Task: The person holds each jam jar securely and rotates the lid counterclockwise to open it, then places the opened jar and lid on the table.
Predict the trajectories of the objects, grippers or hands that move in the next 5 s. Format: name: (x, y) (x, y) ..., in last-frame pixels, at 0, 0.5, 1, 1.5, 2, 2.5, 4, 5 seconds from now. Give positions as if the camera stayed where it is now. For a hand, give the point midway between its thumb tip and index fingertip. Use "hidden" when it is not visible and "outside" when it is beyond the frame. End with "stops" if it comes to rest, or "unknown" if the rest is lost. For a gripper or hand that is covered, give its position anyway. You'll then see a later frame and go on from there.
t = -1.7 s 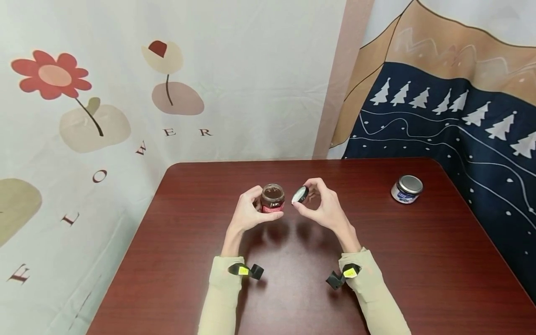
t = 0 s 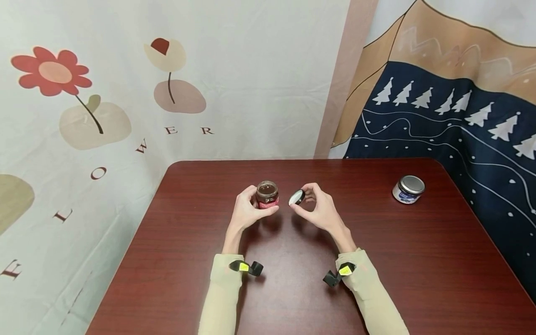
black lid with white inside: (296, 197) (295, 200) (295, 203) (294, 205) (293, 207) (293, 207) (290, 205) (286, 201)
right hand: (291, 199) (289, 202) (289, 205) (287, 207) (285, 208) (285, 209) (284, 208) (281, 204)

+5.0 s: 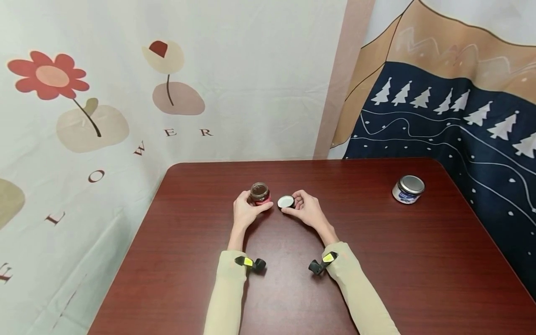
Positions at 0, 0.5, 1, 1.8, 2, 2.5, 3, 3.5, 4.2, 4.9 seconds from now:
left hand: (259, 199) (259, 197) (258, 195) (256, 192) (257, 193) (258, 195) (258, 195) (258, 190) (250, 187) (245, 182)

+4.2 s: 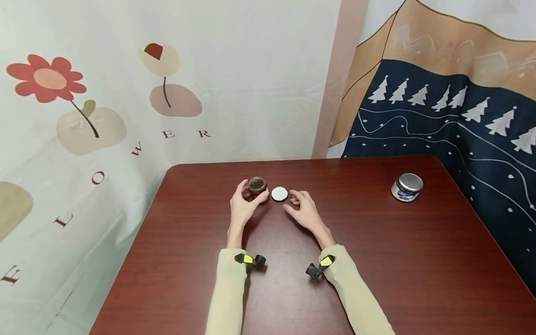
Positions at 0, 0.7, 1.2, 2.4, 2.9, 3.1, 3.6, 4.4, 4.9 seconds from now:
left hand: (249, 187) (243, 181) (239, 176) (252, 175) (266, 177) (269, 178) (279, 180) (290, 184) (299, 187)
right hand: (280, 199) (280, 197) (281, 193) (289, 191) (294, 187) (296, 186) (301, 184) (321, 180) (333, 179)

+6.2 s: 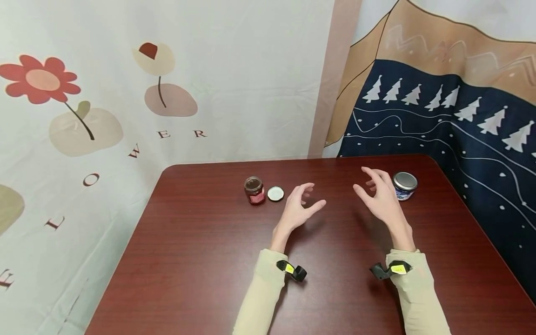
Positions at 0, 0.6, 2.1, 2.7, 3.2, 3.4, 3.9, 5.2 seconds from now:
jam jar with blue label and silver lid: (404, 186) (404, 186) (404, 186) (401, 186) (399, 188) (398, 190) (392, 194) (379, 198)
left hand: (312, 193) (322, 196) (337, 203) (343, 204) (351, 205) (355, 205) (364, 205) (368, 204)
right hand: (353, 177) (370, 177) (395, 180) (395, 179) (395, 181) (394, 182) (387, 187) (374, 195)

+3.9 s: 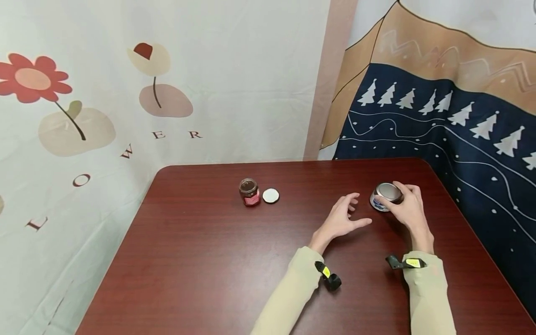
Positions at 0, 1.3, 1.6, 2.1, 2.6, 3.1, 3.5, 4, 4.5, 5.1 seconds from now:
jam jar with blue label and silver lid: (385, 197) (373, 201) (373, 202) (372, 204) (371, 204) (368, 203) (365, 202) (363, 200) (359, 199) (355, 198)
right hand: (381, 190) (369, 198) (367, 199) (366, 201) (365, 200) (362, 199) (359, 199) (357, 197) (354, 197) (350, 195)

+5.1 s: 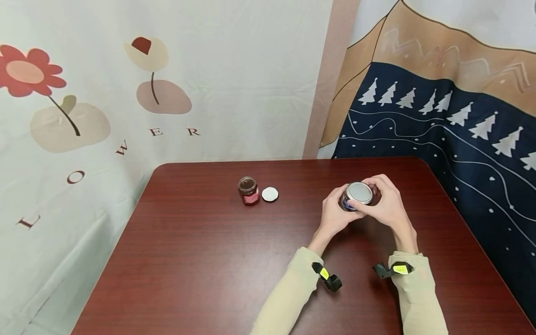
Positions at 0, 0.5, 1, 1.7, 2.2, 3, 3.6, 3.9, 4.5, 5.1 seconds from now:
jam jar with blue label and silver lid: (357, 197) (351, 196) (347, 193) (338, 194) (333, 193) (328, 194) (318, 194) (314, 195) (309, 196) (300, 197)
left hand: (352, 198) (347, 197) (343, 194) (333, 194) (328, 194) (323, 196) (313, 196) (310, 197) (304, 199) (296, 200)
right hand: (350, 194) (345, 193) (341, 189) (331, 189) (326, 190) (319, 190) (309, 192) (305, 192) (299, 194) (290, 194)

